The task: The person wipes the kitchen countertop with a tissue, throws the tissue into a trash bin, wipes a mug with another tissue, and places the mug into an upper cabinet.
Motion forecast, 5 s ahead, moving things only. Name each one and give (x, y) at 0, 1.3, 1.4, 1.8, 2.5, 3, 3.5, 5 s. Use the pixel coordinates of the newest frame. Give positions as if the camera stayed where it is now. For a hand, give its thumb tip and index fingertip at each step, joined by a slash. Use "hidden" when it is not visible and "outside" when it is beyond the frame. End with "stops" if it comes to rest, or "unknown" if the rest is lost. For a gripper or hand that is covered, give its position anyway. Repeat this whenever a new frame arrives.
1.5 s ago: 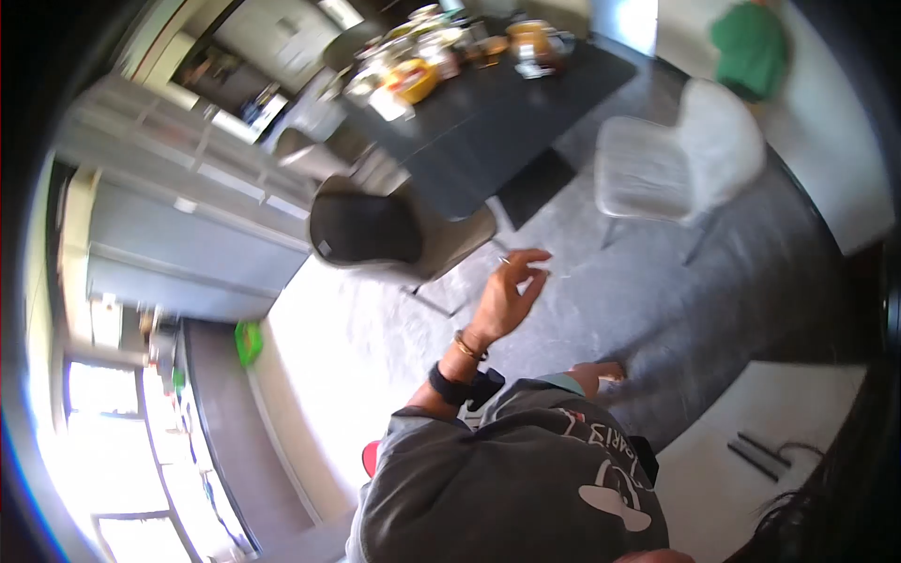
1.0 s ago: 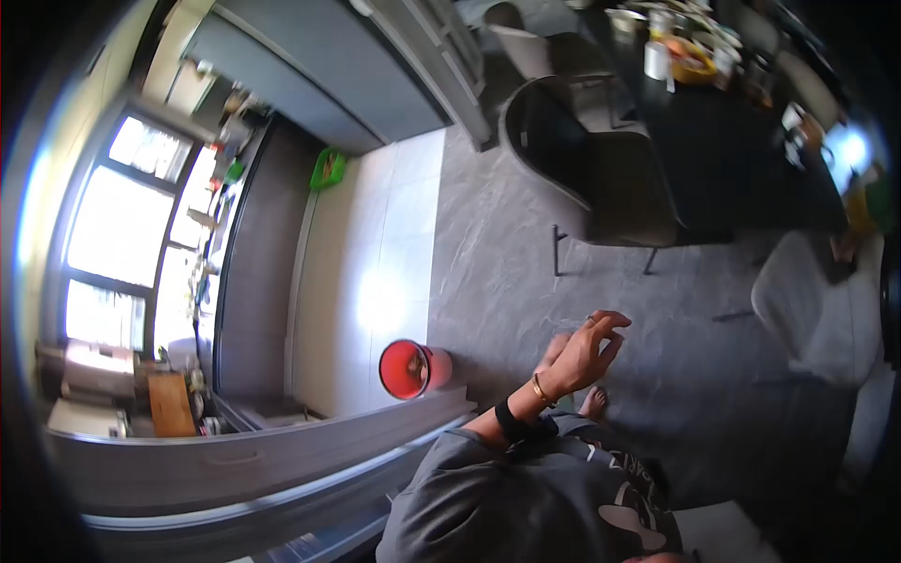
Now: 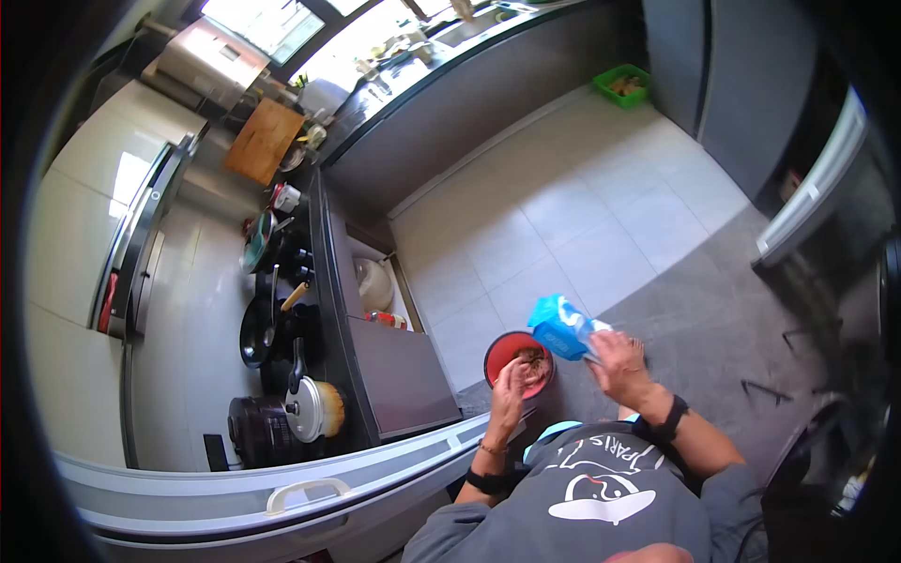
blue and white tissue pack: (566, 328) (494, 87) (492, 81) (446, 56) (393, 67) (390, 68) (397, 75) (394, 65)
left hand: (519, 369)/(524, 359) (437, 140)/(435, 144) (435, 139)/(433, 144) (435, 123)/(431, 130) (402, 113)/(401, 120) (399, 119)/(396, 127) (407, 103)/(406, 112) unknown
right hand: (595, 361)/(597, 333) (507, 82)/(509, 82) (505, 76)/(507, 77) (457, 51)/(459, 51) (401, 62)/(404, 62) (396, 66)/(395, 63) (401, 70)/(402, 70) (393, 56)/(393, 58)

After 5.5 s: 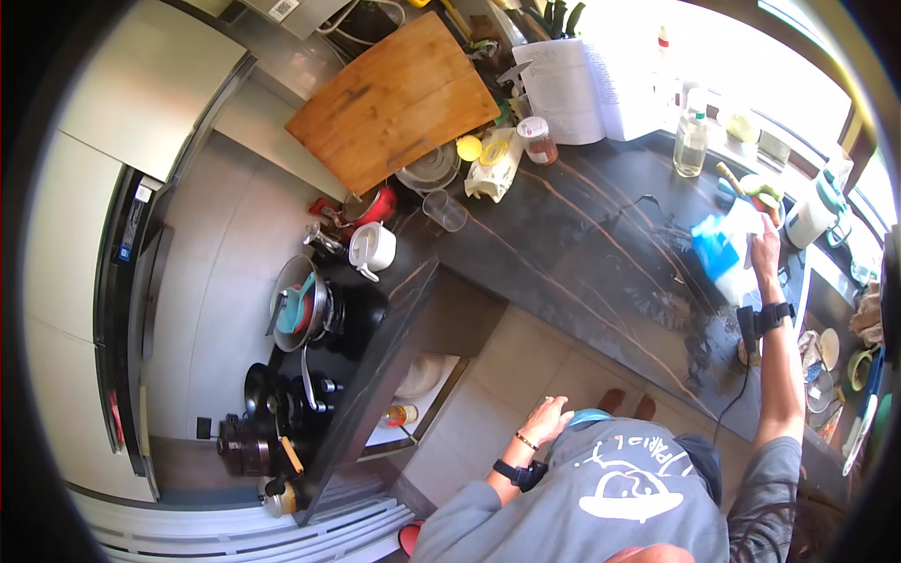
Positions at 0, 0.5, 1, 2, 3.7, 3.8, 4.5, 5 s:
blue and white tissue pack: (722, 258) (708, 243) stops
white tissue sheet: (743, 225) (778, 202) (812, 269) (805, 325) (790, 301) (794, 300) (735, 277) (699, 260)
right hand: (750, 230)/(746, 218) (802, 220)/(806, 202) (832, 298)/(835, 281) (839, 298)/(830, 291) (803, 315)/(812, 293) (811, 315)/(815, 296) (750, 290)/(750, 270) (725, 263)/(714, 248)

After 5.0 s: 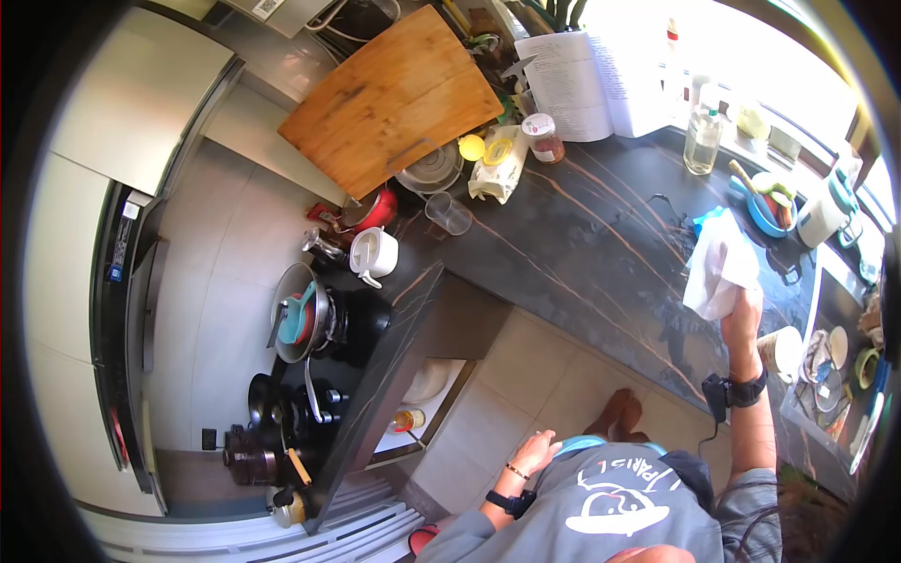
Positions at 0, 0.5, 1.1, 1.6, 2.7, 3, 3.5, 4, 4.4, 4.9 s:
blue and white tissue pack: (710, 225) (710, 225) (710, 225) (710, 225) (710, 225) (710, 225) (710, 225) (710, 225) (710, 225) (731, 245)
white tissue sheet: (718, 266) (659, 272) (568, 224) (515, 236) (530, 266) (663, 322) (619, 301) (495, 246) (609, 218) (680, 276)
left hand: (560, 445)/(549, 435) (553, 451)/(546, 443) (492, 386)/(489, 377) (467, 379)/(464, 368) (468, 400)/(465, 391) (487, 377)/(483, 368) (475, 389)/(473, 379) (463, 410)/(460, 401) (477, 393)/(475, 383) (488, 378)/(486, 367)
right hand: (746, 271)/(733, 253) (658, 293)/(657, 271) (573, 248)/(570, 225) (526, 252)/(521, 223) (508, 272)/(516, 248) (650, 321)/(664, 298) (594, 308)/(609, 280) (470, 255)/(468, 237) (597, 218)/(606, 197) (657, 271)/(682, 254)

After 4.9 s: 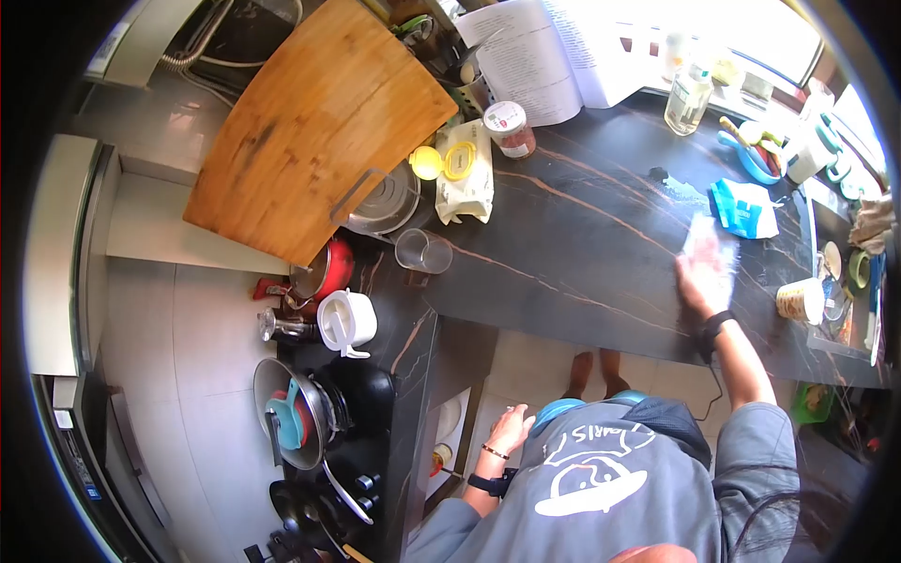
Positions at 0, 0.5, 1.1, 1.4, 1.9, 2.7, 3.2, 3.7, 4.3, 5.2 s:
white tissue sheet: (707, 258) (493, 271) (640, 171) (704, 188) (670, 231) (489, 290) (447, 302) (656, 301) (797, 356) (532, 267)
left hand: (532, 419)/(523, 405) (526, 449)/(516, 441) (531, 424)/(520, 416) (533, 424)/(522, 415) (536, 430)/(525, 418) (523, 459)/(515, 450) (510, 477)/(503, 471) (522, 438)/(513, 425) (607, 458)/(597, 447) (513, 497)/(506, 489)
right hand: (683, 258)/(702, 232) (470, 295)/(457, 274) (622, 181)/(626, 155) (691, 191)/(698, 171) (707, 226)/(717, 201) (467, 331)/(466, 292) (424, 328)/(425, 296) (627, 318)/(642, 286) (781, 360)/(798, 341) (505, 291)/(510, 257)

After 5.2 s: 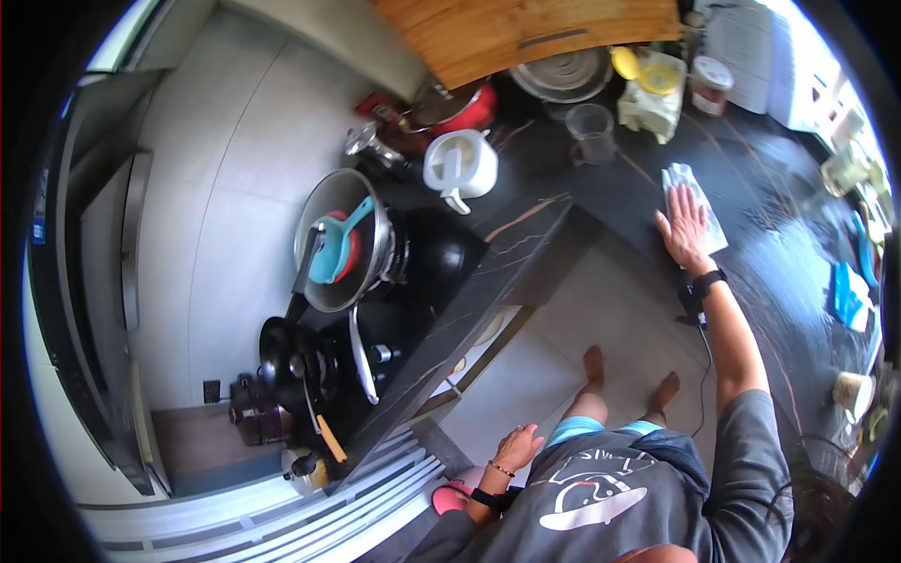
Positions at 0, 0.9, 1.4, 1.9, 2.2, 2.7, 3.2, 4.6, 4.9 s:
blue and white tissue pack: (849, 297) (849, 297) (849, 297) (849, 297) (849, 297) (849, 297) (849, 297) (742, 172) (715, 159)
white tissue sheet: (693, 207) (474, 299) (652, 208) (808, 385) (825, 426) (800, 375) (848, 467) (855, 433) (862, 426)
left hand: (540, 440)/(534, 427) (504, 443)/(498, 433) (523, 431)/(517, 418) (623, 419)/(619, 401) (718, 403)/(718, 386) (818, 447)/(829, 435) (844, 452)/(850, 415) (771, 218)/(765, 223) (848, 408)/(843, 395)
right hand: (659, 215)/(675, 188) (462, 339)/(452, 307) (622, 227)/(651, 199) (788, 396)/(808, 380) (811, 435)/(827, 419) (783, 408)/(795, 388) (835, 474)/(845, 468) (851, 451)/(859, 438) (856, 443)/(865, 430)

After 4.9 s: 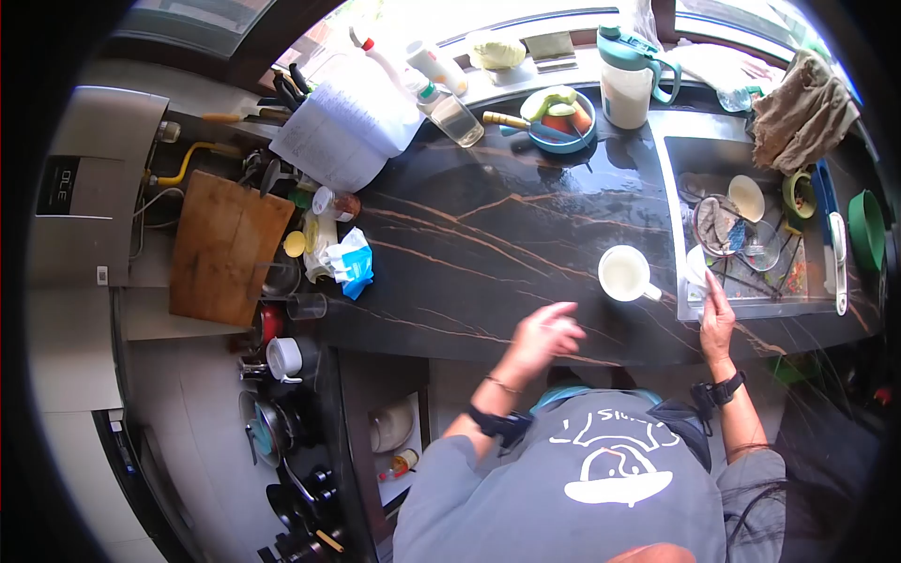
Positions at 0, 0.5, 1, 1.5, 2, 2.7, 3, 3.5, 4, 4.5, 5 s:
white tissue sheet: (697, 274) (684, 288) (437, 315) (599, 218) (617, 205) (425, 221) (519, 181) (693, 199) (625, 195) (600, 144) (704, 155)
white patterned mug: (624, 273) (601, 274) (385, 330) (361, 308) stops
left hand: (569, 321)/(573, 307) (617, 307)/(626, 311) (388, 349)/(404, 355) (355, 325)/(369, 330) (348, 342)/(367, 334) (390, 390)/(412, 389) (399, 371)/(423, 373) (421, 368)/(444, 373) (450, 364)/(470, 371) (468, 368)/(481, 380) (480, 369)/(492, 383)
right hand: (709, 296)/(708, 272) (694, 291)/(695, 264) (439, 349)/(426, 327) (573, 243)/(589, 214) (619, 201)/(628, 183) (404, 248)/(413, 221) (494, 200)/(505, 174) (686, 186)/(692, 176) (643, 196)/(652, 170) (581, 172)/(590, 144) (697, 155)/(700, 145)

